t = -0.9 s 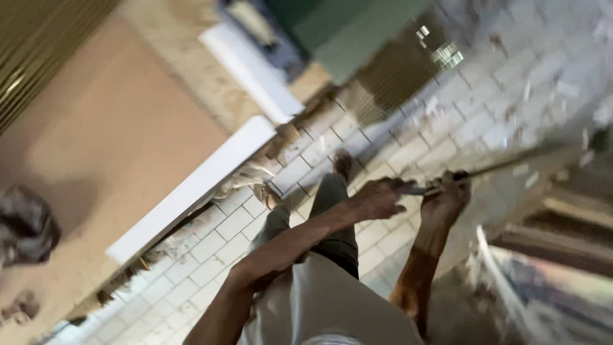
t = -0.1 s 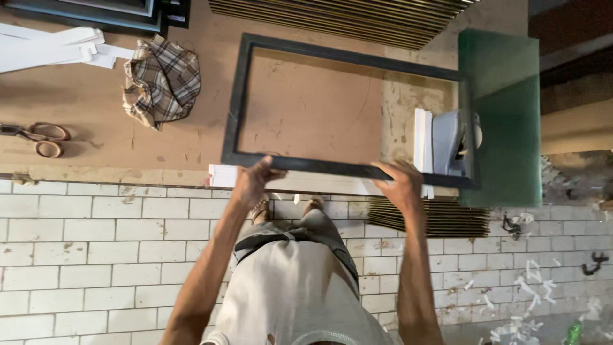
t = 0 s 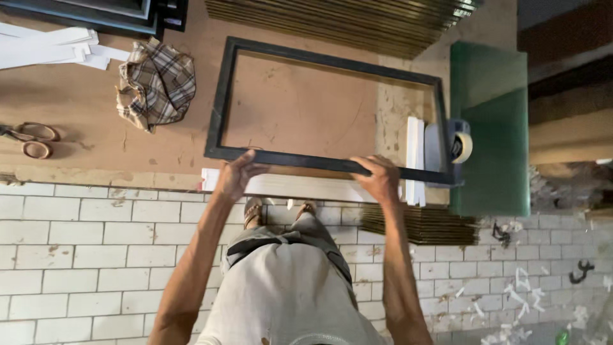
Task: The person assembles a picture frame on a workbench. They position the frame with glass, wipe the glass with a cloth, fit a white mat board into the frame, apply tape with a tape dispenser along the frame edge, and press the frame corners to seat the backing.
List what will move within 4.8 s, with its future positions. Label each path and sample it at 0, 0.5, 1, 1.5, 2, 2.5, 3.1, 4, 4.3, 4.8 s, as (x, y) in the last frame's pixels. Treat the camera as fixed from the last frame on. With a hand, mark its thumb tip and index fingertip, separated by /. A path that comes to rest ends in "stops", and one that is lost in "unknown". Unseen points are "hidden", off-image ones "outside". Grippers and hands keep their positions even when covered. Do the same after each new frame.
black rectangular picture frame: (330, 110) (312, 107) (305, 105) stops
clear glass pane: (490, 129) (490, 129) (490, 129) (490, 129) (501, 166) (510, 156) (546, 132) (318, 124) (304, 112) (304, 102)
left hand: (251, 153)/(257, 153) (249, 162)/(253, 165) (269, 163)/(263, 148) (263, 166)/(254, 155) (295, 179)/(294, 171) (327, 167)/(331, 167) (373, 120)/(379, 110) (219, 116)/(205, 103) (220, 126)/(197, 114) (219, 124)/(195, 114)
right hand: (353, 172)/(354, 159) (328, 162)/(324, 148) (333, 177)/(338, 160) (447, 245)/(449, 244) (450, 226)/(450, 230) (483, 228)/(481, 228) (564, 261)/(559, 268) (435, 155)/(432, 151) (407, 144)/(406, 139) (392, 134)/(392, 130)

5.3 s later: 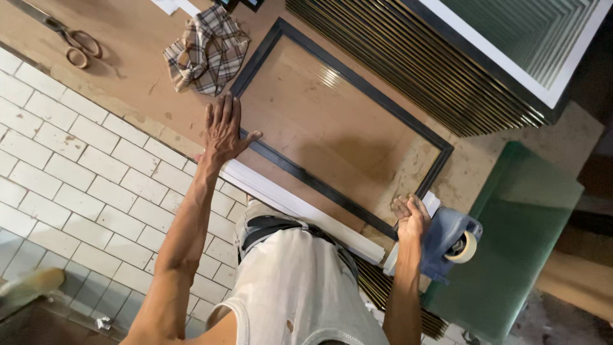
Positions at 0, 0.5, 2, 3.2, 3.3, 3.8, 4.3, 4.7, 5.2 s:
plaid cloth: (206, 52) (206, 52) (209, 51) (392, 203) (405, 200) (385, 207) (366, 122) (238, 99) (385, 215)
left hand: (261, 133)/(235, 96) (251, 137)/(226, 102) (210, 65)/(204, 34) (231, 89)/(223, 75) (232, 89)/(224, 76) (231, 90)/(224, 75) (235, 92)/(231, 78) (220, 96)/(227, 81) (223, 87)/(223, 71)
right hand: (410, 198)/(412, 193) (406, 209)/(415, 200) (392, 215)/(407, 206) (360, 202)/(386, 194) (370, 199)/(394, 189) (353, 207)/(376, 200) (345, 136)/(368, 115) (217, 128)/(233, 99) (378, 224)/(392, 212)

